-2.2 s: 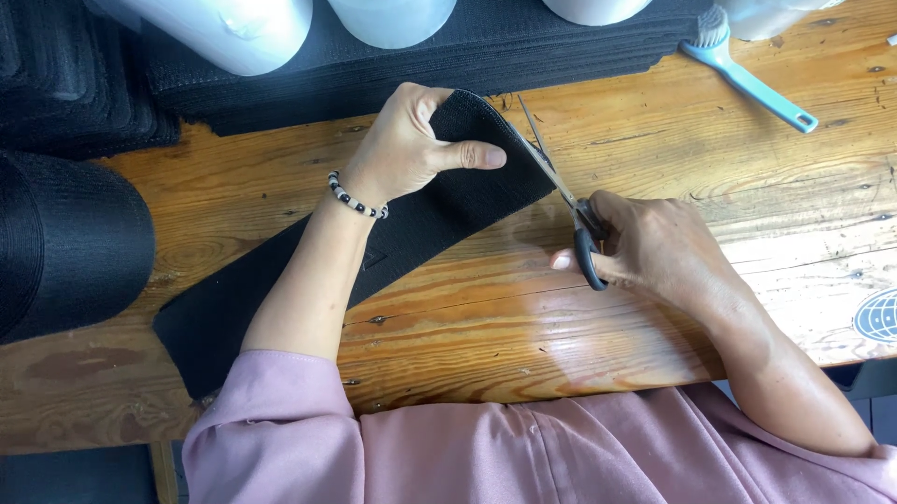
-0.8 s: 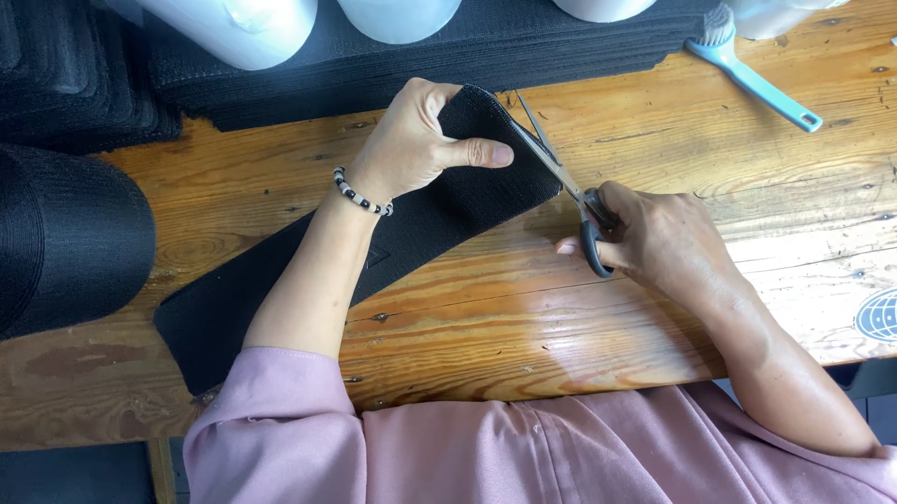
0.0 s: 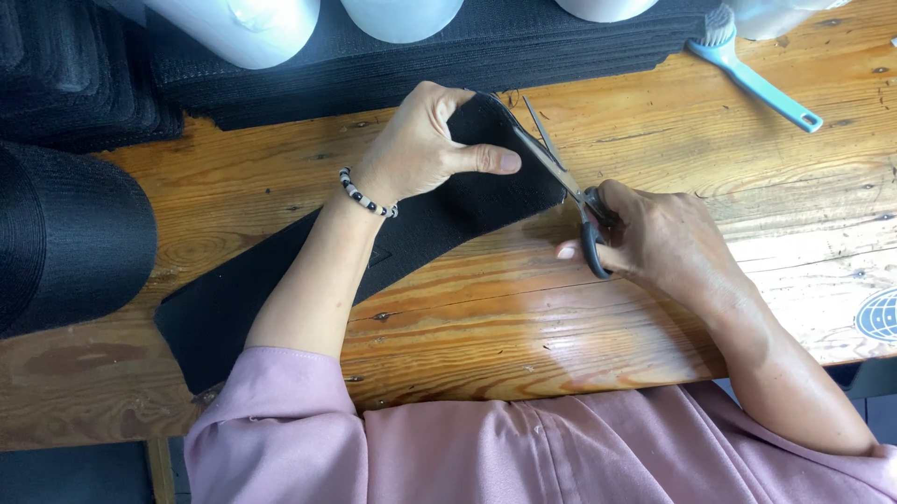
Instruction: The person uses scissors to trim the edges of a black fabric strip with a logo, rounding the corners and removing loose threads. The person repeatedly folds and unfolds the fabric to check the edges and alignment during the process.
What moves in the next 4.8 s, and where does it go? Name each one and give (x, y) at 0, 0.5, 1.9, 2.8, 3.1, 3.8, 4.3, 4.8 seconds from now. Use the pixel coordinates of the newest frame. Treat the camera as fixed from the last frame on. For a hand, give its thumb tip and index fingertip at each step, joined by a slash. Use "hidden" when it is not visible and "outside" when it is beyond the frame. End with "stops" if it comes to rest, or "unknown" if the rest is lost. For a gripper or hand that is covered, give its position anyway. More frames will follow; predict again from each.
left hand: (524, 164)/(533, 118) (526, 168)/(535, 121) (531, 177)/(542, 136) (536, 182)/(547, 144) (538, 183)/(545, 152) (539, 187)/(519, 167) (539, 186)/(542, 158) (541, 189)/(535, 165)

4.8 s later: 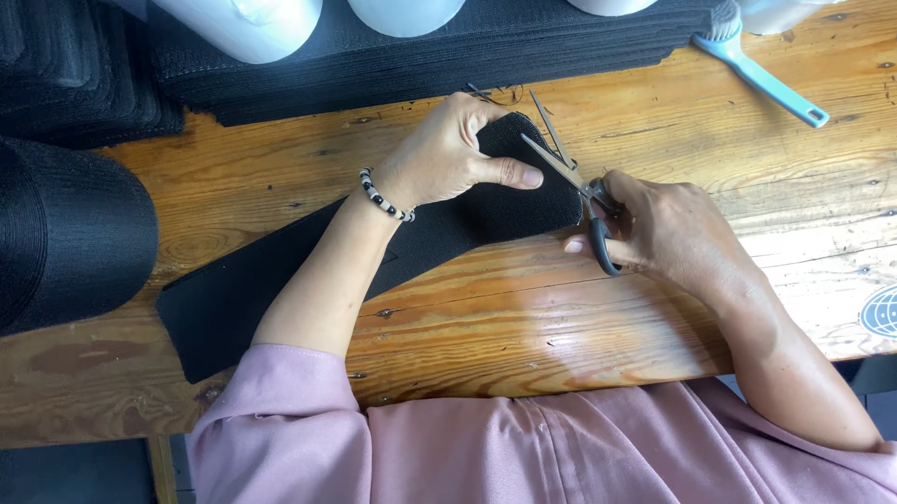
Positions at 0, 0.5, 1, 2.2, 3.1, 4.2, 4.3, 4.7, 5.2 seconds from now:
black-handled scissors: (586, 192) (590, 190) (592, 192) (589, 193) (590, 193) (592, 193) (593, 188) (699, 109) (696, 133)
left hand: (546, 185)/(540, 161) (548, 183)/(524, 166) (544, 183)/(542, 151) (548, 188)/(552, 168) (550, 188)/(553, 166) (553, 197)/(554, 177) (556, 199)/(546, 182) (554, 182)/(510, 147) (551, 169)/(550, 131)
right hand: (570, 247)/(622, 218) (575, 253)/(624, 222) (579, 250)/(627, 226) (576, 248)/(626, 221) (577, 246)/(627, 221) (592, 237)/(626, 218) (606, 224)/(624, 216) (705, 166)/(732, 123) (667, 168)/(655, 163)

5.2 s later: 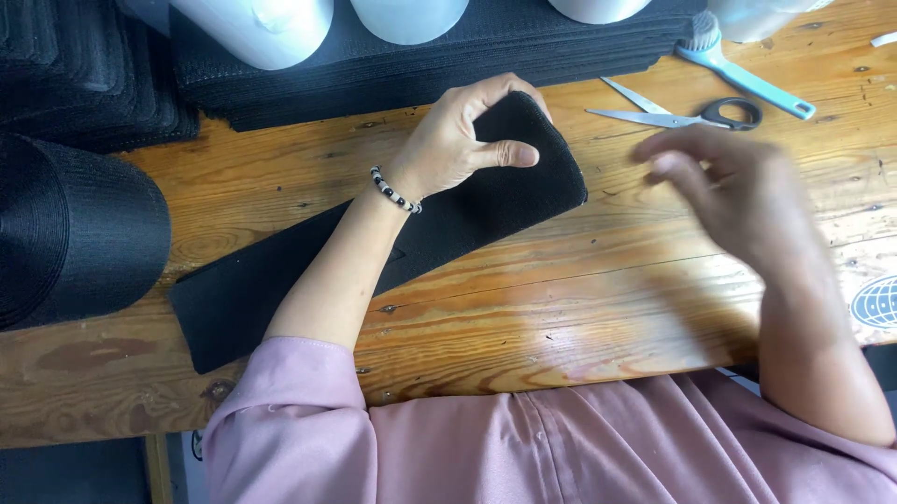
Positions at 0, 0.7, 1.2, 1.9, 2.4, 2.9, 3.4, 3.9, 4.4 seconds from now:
black fabric strip with logo: (411, 241) (408, 247) (416, 243) (421, 241) (423, 242) (424, 242) (386, 231) (434, 195) (452, 172)
left hand: (542, 158)/(541, 124) (538, 155)/(542, 126) (541, 130)/(543, 120) (536, 111)/(544, 108) (538, 112)/(541, 104) (540, 119)/(538, 109) (558, 137)/(557, 118) (423, 184)/(418, 148) (379, 206)/(354, 140)
right hand: (652, 159)/(641, 156) (555, 195)/(585, 199) (564, 182)/(588, 190) (568, 171)/(574, 177) (579, 166)/(580, 185) (598, 160)/(591, 196) (571, 169)/(592, 185) (632, 140)/(655, 167) (646, 137)/(659, 121)

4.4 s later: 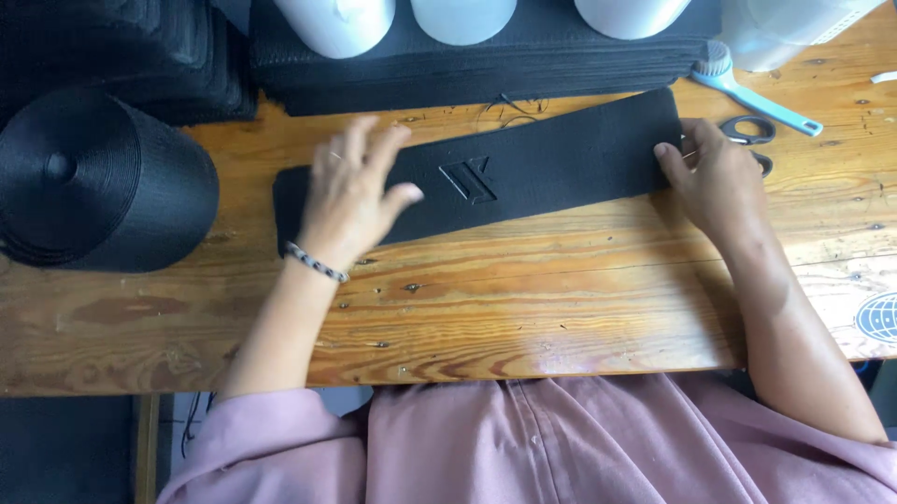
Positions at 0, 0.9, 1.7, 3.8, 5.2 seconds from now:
black fabric strip with logo: (479, 174) (474, 178) (458, 186) (451, 183) (451, 183)
left hand: (415, 191)/(400, 128) (439, 243)/(430, 145) (426, 219)/(426, 153) (428, 229)/(428, 163) (432, 231)/(430, 163)
right hand: (664, 150)/(675, 137) (673, 156)/(692, 161) (654, 175)/(645, 171) (736, 410)/(697, 384) unknown

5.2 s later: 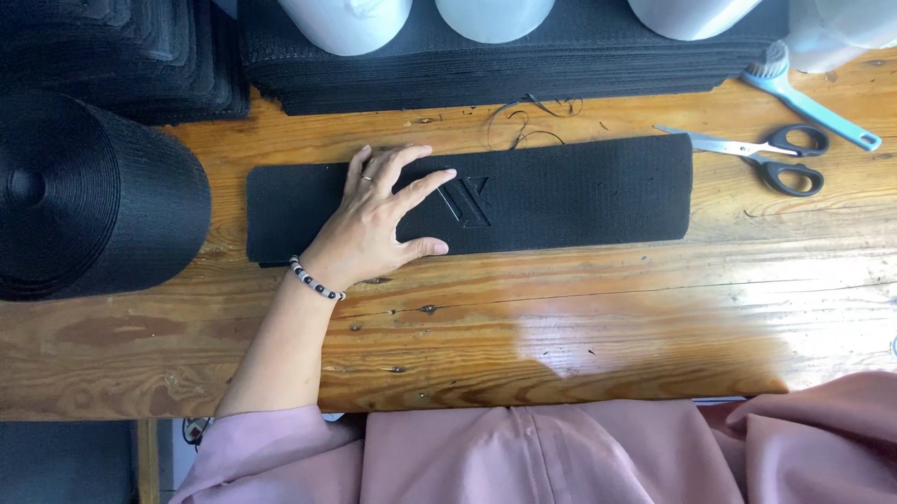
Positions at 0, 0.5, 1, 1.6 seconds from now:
left hand: (450, 251)/(449, 175) (452, 252)/(450, 177) (429, 236)/(434, 179) (423, 251)/(441, 184)

